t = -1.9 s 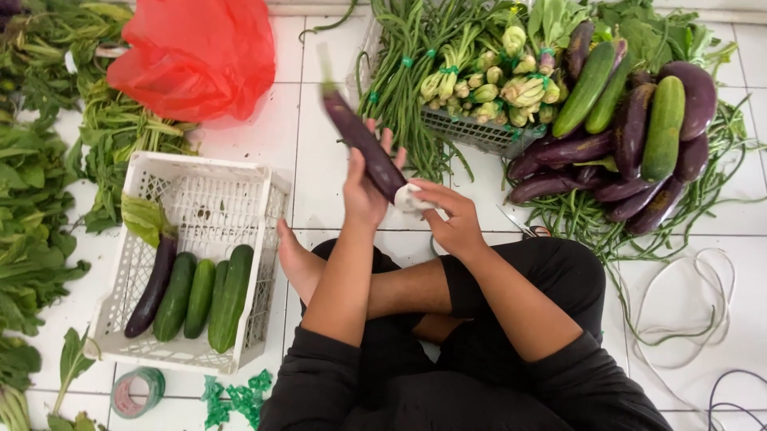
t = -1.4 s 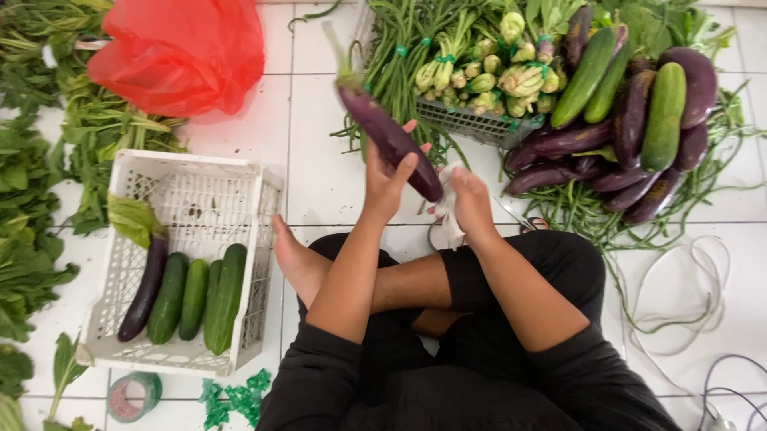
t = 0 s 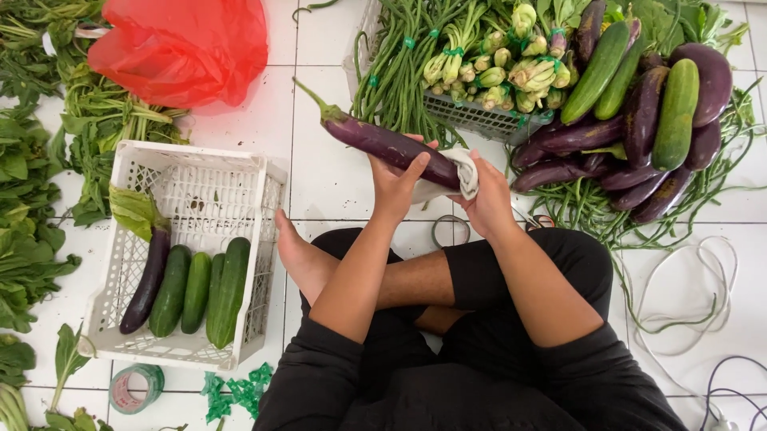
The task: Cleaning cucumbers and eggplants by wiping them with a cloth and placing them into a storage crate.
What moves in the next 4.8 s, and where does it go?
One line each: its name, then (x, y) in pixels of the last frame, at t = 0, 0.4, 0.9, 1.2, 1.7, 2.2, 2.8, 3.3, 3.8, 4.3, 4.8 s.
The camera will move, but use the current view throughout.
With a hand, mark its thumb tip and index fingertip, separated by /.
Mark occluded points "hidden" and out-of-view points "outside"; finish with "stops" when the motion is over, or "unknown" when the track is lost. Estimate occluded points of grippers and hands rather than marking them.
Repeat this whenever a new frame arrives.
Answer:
long purple eggplant with green stem: (391, 148) (398, 144) (425, 143) (471, 180) (460, 167) (432, 190) (378, 136) (415, 137) (426, 142) (452, 157) (465, 169)
white wiping cloth: (455, 175) (449, 198) (463, 172) (496, 161) (511, 152) (450, 126) (409, 173) (450, 197) (454, 183) (450, 173) (509, 140)
left hand: (425, 157)/(395, 133) (432, 162)/(389, 122) (430, 154)/(431, 133) (469, 186)/(475, 163) (457, 176)/(456, 154) (432, 164)/(441, 142) (373, 146)/(390, 130) (452, 175)/(426, 134) (427, 159)/(425, 144) (431, 166)/(448, 150) (450, 180)/(456, 160)
right hand: (476, 154)/(460, 159) (472, 159)/(450, 180) (455, 171)/(465, 160) (487, 153)/(506, 145) (511, 143)/(534, 140) (431, 185)/(438, 146) (406, 222)/(394, 192) (487, 163)/(457, 173) (475, 173)/(467, 165) (447, 177)/(455, 169) (506, 143)/(514, 133)

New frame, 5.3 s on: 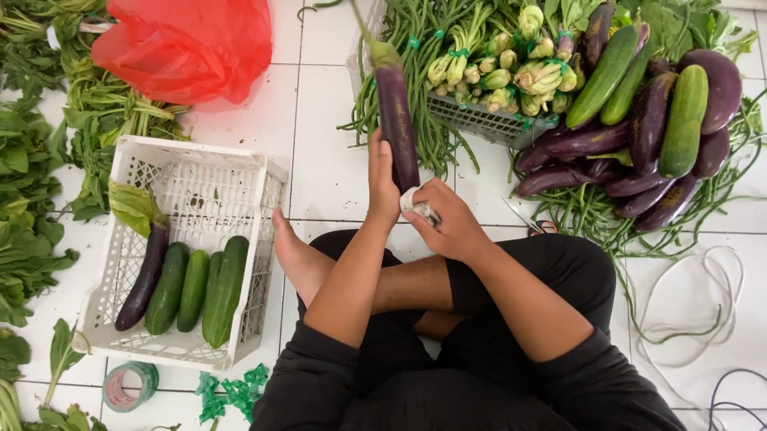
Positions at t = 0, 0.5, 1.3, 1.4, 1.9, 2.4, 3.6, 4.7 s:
long purple eggplant with green stem: (397, 127) (469, 185) (409, 132) (407, 135) (389, 138) (464, 171) (460, 164) (417, 144)
white wiping cloth: (416, 204) (516, 127) (428, 224) (419, 234) (465, 165) (486, 138) (476, 164) (431, 137)
left hand: (384, 145)/(389, 122) (472, 185)/(470, 157) (433, 169)/(403, 132) (445, 173)/(405, 127) (375, 144)/(380, 130) (467, 188)/(469, 157) (467, 184)/(457, 150) (401, 155)/(411, 131)
right hand: (405, 214)/(411, 206) (497, 144)/(504, 129) (449, 168)/(425, 175) (445, 169)/(423, 189) (475, 156)/(480, 137) (500, 146)/(515, 105) (481, 151)/(494, 142) (421, 195)/(412, 180)

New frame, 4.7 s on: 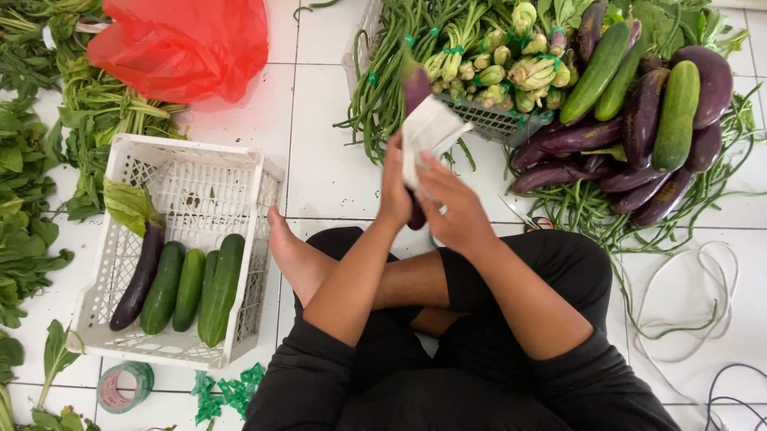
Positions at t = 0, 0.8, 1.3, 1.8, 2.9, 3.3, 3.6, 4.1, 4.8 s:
long purple eggplant with green stem: (416, 141) (364, 138) (360, 139) (417, 186) (437, 151) (390, 127) (344, 121) (371, 128) (447, 141)
white wiping cloth: (430, 134) (425, 185) (434, 181) (454, 162) (504, 97) (392, 144) (400, 163) (409, 210) (450, 135)
left hand: (399, 152)/(410, 128) (394, 156)/(372, 123) (382, 155)/(359, 130) (409, 202)/(410, 166) (436, 170)/(430, 140) (356, 154)/(382, 138) (342, 129)/(348, 119) (386, 136)/(376, 119) (440, 170)/(431, 155)
right hand: (419, 192)/(411, 177) (412, 196)/(420, 164) (442, 176)/(445, 165) (428, 182)/(466, 149) (476, 130)/(488, 97) (392, 206)/(378, 182) (431, 166)/(428, 173) (409, 170)/(401, 196) (472, 130)/(469, 128)

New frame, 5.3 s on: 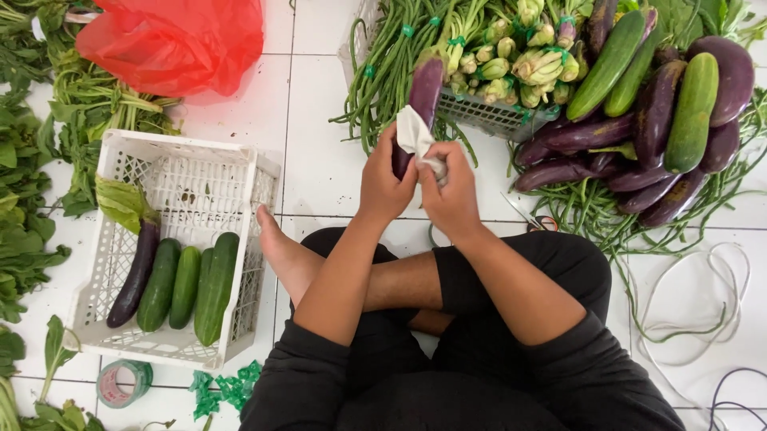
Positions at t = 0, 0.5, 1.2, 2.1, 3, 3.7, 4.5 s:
long purple eggplant with green stem: (417, 117) (441, 146) (422, 153) (439, 173) (359, 134) (451, 168) (356, 124)
white wiping cloth: (417, 138) (474, 126) (427, 122) (456, 108) (425, 165) (480, 109) (409, 160)
left hand: (416, 159)/(403, 123) (447, 188)/(432, 156) (419, 154)/(422, 135) (439, 164)/(442, 151) (389, 140)/(366, 112) (452, 178)/(454, 142) (384, 132)/(375, 114)
right hand: (423, 162)/(424, 158) (467, 134)/(468, 124) (443, 132)/(436, 130) (451, 135)/(456, 116) (443, 163)/(424, 176) (472, 128)/(489, 122) (418, 160)/(425, 125)

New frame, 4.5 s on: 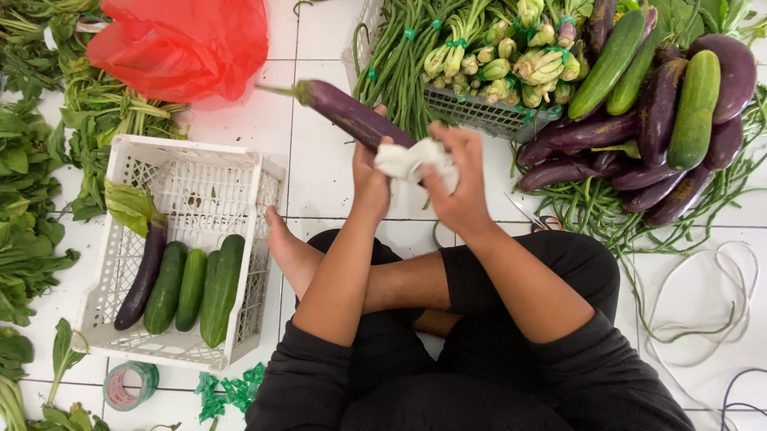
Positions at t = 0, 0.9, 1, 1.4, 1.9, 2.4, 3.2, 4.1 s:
long purple eggplant with green stem: (363, 126) (433, 143) (445, 153) (449, 159) (460, 166) (371, 127) (372, 138) (427, 146)
white wiping cloth: (416, 162) (433, 171) (447, 159) (450, 145) (490, 123) (390, 188) (421, 214) (454, 144)
left hand: (391, 134)/(382, 116) (416, 160)/(423, 126) (428, 163)/(434, 130) (424, 170)/(438, 143) (439, 175)/(453, 141) (361, 157)/(365, 127) (355, 150)/(365, 119) (426, 163)/(430, 139)
right hand: (425, 162)/(432, 127) (439, 171)/(433, 175) (459, 150)/(453, 163) (439, 146)/(447, 134) (491, 107)/(504, 100) (396, 202)/(386, 192) (421, 181)/(410, 188) (430, 161)/(461, 129)

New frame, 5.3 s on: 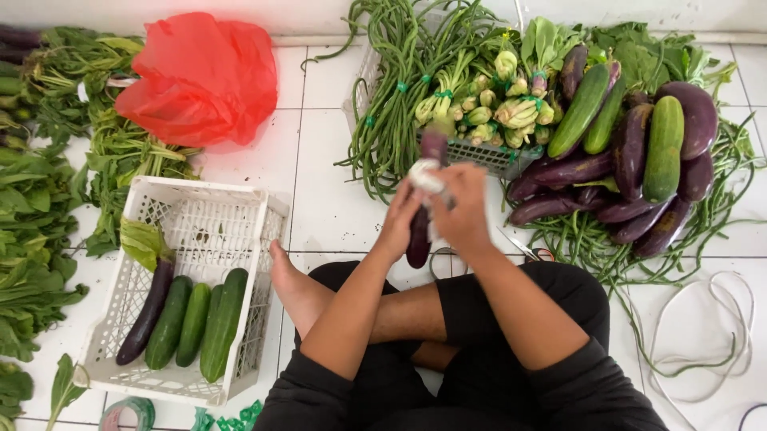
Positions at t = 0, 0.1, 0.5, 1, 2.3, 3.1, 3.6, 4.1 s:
long purple eggplant with green stem: (425, 194) (438, 211) (426, 166) (455, 206) (459, 174) (465, 187) (418, 156) (391, 159)
white wiping cloth: (425, 177) (456, 158) (435, 189) (480, 141) (511, 138) (479, 146) (420, 173) (410, 186)
left hand: (421, 194)/(420, 172) (444, 203)/(447, 179) (408, 165)/(417, 142) (455, 199)/(460, 175) (456, 204)/(441, 162) (456, 209)/(453, 176) (429, 198)/(413, 163) (391, 168)/(400, 151)
right hand: (426, 188)/(427, 173) (448, 163)/(456, 151) (429, 201)/(433, 184) (482, 152)/(480, 151) (493, 134)/(512, 134) (480, 155)/(490, 150) (417, 194)/(422, 198) (414, 206)/(415, 194)

